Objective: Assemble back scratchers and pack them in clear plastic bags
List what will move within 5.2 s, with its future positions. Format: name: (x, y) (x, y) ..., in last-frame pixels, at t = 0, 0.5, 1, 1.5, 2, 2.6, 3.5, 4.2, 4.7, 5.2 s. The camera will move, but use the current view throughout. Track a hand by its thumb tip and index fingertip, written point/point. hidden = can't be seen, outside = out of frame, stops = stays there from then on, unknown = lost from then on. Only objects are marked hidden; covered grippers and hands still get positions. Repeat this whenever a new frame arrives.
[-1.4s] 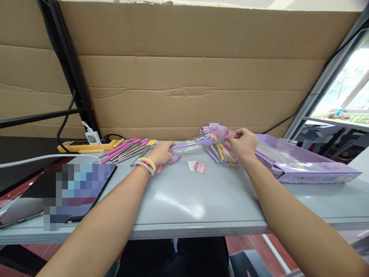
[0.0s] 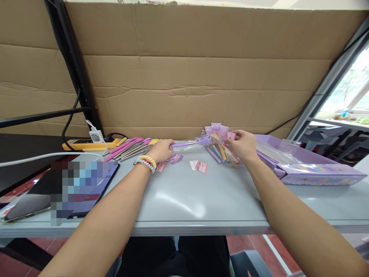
purple back scratcher in clear bag: (192, 143) (191, 142) (191, 142) (191, 142) (191, 143) (197, 150) (180, 130) (190, 132) (225, 137) (230, 140)
pink label card: (231, 136) (225, 136) (218, 138) (219, 138) (219, 138) (226, 135) (171, 107) (179, 109) (217, 120) (223, 126)
left hand: (169, 149)/(175, 147) (169, 149)/(175, 146) (168, 149)/(174, 147) (169, 149)/(174, 148) (169, 149)/(175, 148) (178, 161)/(180, 161) (194, 152)/(195, 150) (204, 153)/(206, 156) (184, 145)/(185, 144) (178, 148)/(179, 148)
right hand: (224, 141)/(227, 136) (217, 141)/(218, 135) (221, 142)/(219, 138) (220, 142)/(217, 141) (220, 138)/(218, 136) (223, 137)/(224, 138) (199, 153)/(204, 154) (196, 159)/(211, 160) (231, 147)/(241, 152) (232, 154)/(242, 154)

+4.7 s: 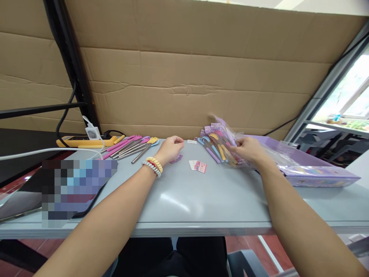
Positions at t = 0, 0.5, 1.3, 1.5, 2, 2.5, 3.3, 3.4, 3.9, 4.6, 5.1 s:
purple back scratcher in clear bag: (228, 137) (231, 140) (233, 145) stops
pink label card: (217, 120) (222, 127) hidden hidden hidden hidden hidden hidden hidden hidden hidden
yellow-claw back scratcher with metal shaft: hidden hidden hidden hidden hidden hidden (139, 143) (137, 141) (185, 134) (215, 142) (220, 138)
left hand: (183, 144)/(184, 143) (177, 147)/(178, 147) (162, 148)/(164, 149) (164, 152)/(161, 155) (163, 147)/(158, 149) unknown
right hand: (230, 148)/(240, 152) (231, 155)/(240, 155) (219, 143)/(219, 142) (208, 154)/(208, 153) (204, 158)/(206, 157) (205, 159)/(207, 158) (205, 160)/(206, 159) (205, 160)/(206, 159) (202, 150)/(205, 157) (206, 141)/(203, 151) (218, 133)/(218, 141)

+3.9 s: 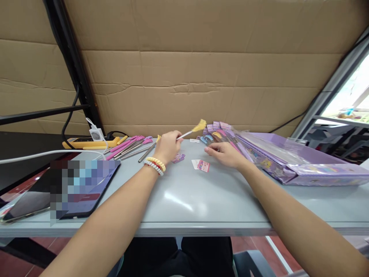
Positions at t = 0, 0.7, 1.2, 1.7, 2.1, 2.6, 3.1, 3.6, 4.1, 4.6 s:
yellow-claw back scratcher with metal shaft: (187, 133) (218, 141) (223, 137) (252, 136) (272, 135) (265, 142) (273, 138) (276, 136) (292, 131) (323, 127)
left hand: (181, 139)/(182, 138) (202, 148)/(201, 152) (200, 150)/(198, 154) (188, 152)/(188, 155) (185, 155)/(183, 157) (194, 148)/(191, 147) (210, 146)/(201, 141) (207, 152)/(199, 151) (182, 154)/(178, 152) (183, 155)/(178, 154)
right hand: (205, 149)/(209, 157) (209, 140)/(206, 150) (221, 132)/(222, 140) unknown

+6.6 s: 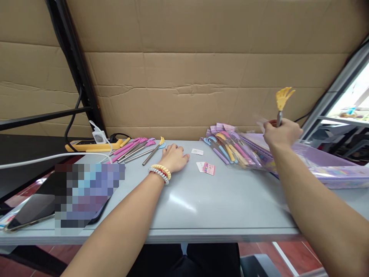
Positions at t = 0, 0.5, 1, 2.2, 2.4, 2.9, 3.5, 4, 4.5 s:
yellow-claw back scratcher with metal shaft: (279, 120) (197, 156) (203, 152) (196, 165) (201, 161) (205, 152) (203, 152) (204, 148) (210, 140)
empty clear plastic bag: (264, 127) (194, 149) (192, 147) (180, 148) (187, 154) (192, 158) (192, 156) (180, 133) (184, 147)
left hand: (189, 154)/(183, 154) (192, 156)/(188, 137) (184, 146)/(184, 146) (189, 146)/(186, 152) (188, 145)/(187, 149) (193, 148)/(193, 149) (188, 152)/(187, 153) (177, 134)/(178, 136) (186, 146)/(186, 147)
right hand: (266, 123)/(265, 122) (207, 154)/(202, 154) (207, 152)/(202, 145) (196, 158)/(198, 161) (197, 156)/(197, 158) (201, 156)/(211, 160) (201, 155)/(203, 156) (205, 150)/(207, 154) (210, 143)/(210, 146)

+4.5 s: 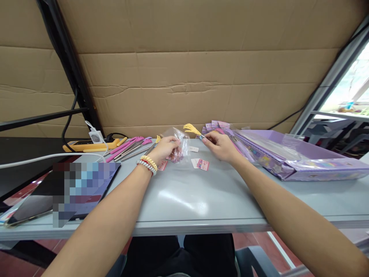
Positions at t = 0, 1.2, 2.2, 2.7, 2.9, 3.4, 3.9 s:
empty clear plastic bag: (178, 145) (183, 161) stops
yellow handle grip: (122, 142) (122, 142) hidden hidden hidden (125, 138) (149, 132)
left hand: (180, 143)/(180, 145) (154, 142)/(147, 143) (136, 139)/(130, 139) unknown
right hand: (203, 140)/(204, 143) (202, 143)/(204, 147) (200, 142)/(201, 148) (198, 143)/(199, 148) (200, 143)/(201, 148) (199, 145)/(200, 150) (201, 142)/(203, 148)

